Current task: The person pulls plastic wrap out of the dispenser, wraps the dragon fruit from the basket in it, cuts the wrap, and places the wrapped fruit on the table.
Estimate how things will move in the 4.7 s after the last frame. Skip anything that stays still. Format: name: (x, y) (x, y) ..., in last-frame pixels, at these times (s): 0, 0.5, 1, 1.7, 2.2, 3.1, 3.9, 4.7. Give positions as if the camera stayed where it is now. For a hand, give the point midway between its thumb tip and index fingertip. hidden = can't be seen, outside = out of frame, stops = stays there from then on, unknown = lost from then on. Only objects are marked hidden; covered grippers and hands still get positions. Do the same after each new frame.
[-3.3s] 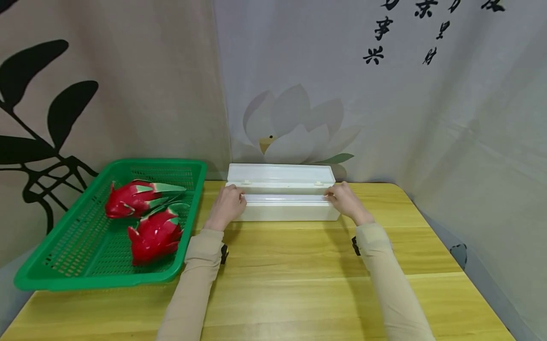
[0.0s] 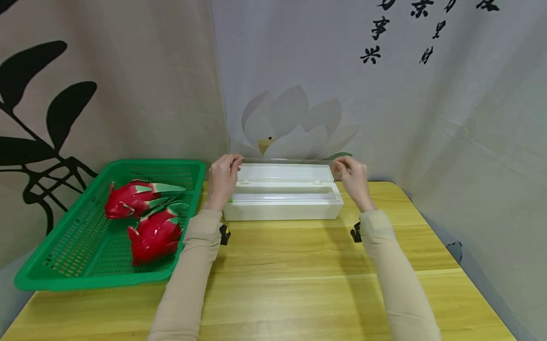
clear plastic wrap sheet: (285, 177) (287, 175) (287, 171) (288, 168) (289, 165) (289, 160) (287, 153) (287, 148)
left hand: (237, 159) (237, 153) (236, 149) (236, 141) (235, 136) (234, 127) (232, 115) (231, 107)
right hand: (329, 162) (330, 157) (332, 153) (336, 145) (340, 140) (343, 131) (342, 122) (346, 113)

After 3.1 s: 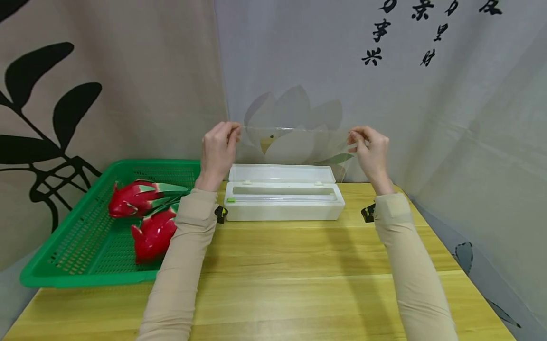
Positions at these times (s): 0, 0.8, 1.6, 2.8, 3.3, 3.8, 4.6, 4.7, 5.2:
clear plastic wrap sheet: (291, 161) (288, 153) (289, 149) (289, 142) (289, 140) (288, 137) (292, 131) (293, 131) (297, 143)
left hand: (237, 128) (234, 117) (233, 108) (230, 95) (229, 89) (226, 83) (227, 73) (227, 73) (229, 98)
right hand: (344, 132) (343, 123) (347, 115) (352, 101) (356, 96) (357, 90) (367, 81) (368, 81) (391, 116)

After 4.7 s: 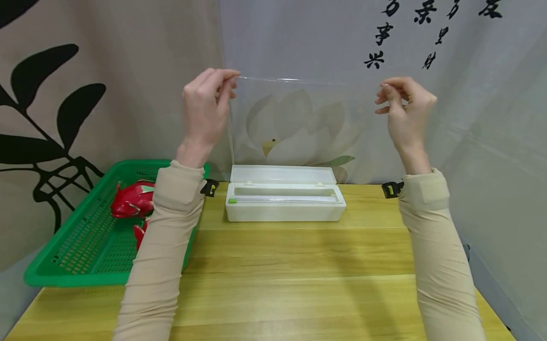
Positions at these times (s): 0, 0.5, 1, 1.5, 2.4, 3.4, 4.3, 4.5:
clear plastic wrap sheet: (299, 135) (305, 148) (311, 199) (303, 245) (293, 271) (293, 274) (293, 280) (293, 280)
left hand: (233, 77) (237, 103) (238, 180) (229, 280) outside outside outside outside
right hand: (375, 85) (400, 120) (422, 203) (404, 287) (368, 331) (364, 332) (333, 311) (334, 312)

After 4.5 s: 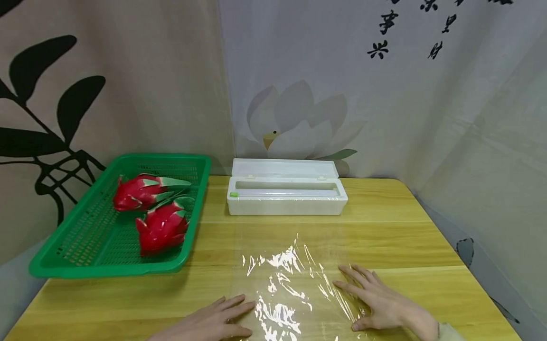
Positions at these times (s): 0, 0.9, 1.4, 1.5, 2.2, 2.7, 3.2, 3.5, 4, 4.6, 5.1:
red dragon fruit with green tips: (162, 228) (162, 228) (162, 228) (161, 226) (161, 225) (156, 220) (153, 213) (153, 206) (161, 198) (195, 200) (226, 205)
left hand: outside (183, 207) (176, 217) (179, 219) (177, 223) (174, 218) (171, 210) (173, 204) (183, 198) (212, 204) (237, 216)

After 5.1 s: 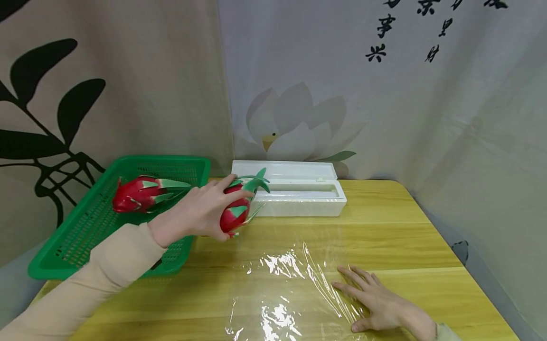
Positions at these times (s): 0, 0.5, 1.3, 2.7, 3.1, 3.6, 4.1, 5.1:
red dragon fruit with green tips: (227, 207) (251, 226) (278, 254) (289, 265) stops
left hand: (236, 217) (260, 237) (286, 266) (296, 282) (299, 280) (296, 279) (289, 279) (232, 338)

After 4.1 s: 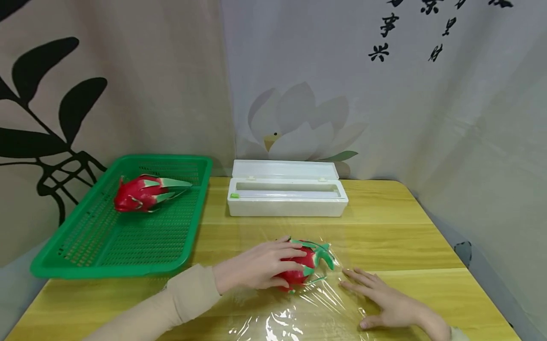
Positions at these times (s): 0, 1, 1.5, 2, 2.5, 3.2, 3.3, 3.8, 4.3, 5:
clear plastic wrap sheet: (296, 275) (296, 275) (295, 274) (296, 274) (295, 271) (289, 261) (290, 258) (290, 249) stops
left hand: (291, 280) (233, 338) (237, 339) (237, 335) (235, 322) (239, 312) (242, 304) (270, 254) (286, 244) (286, 269)
right hand: (344, 303) (352, 332) (351, 331) (351, 328) (352, 298) (319, 244) (315, 243) (311, 243) (310, 243) (305, 266)

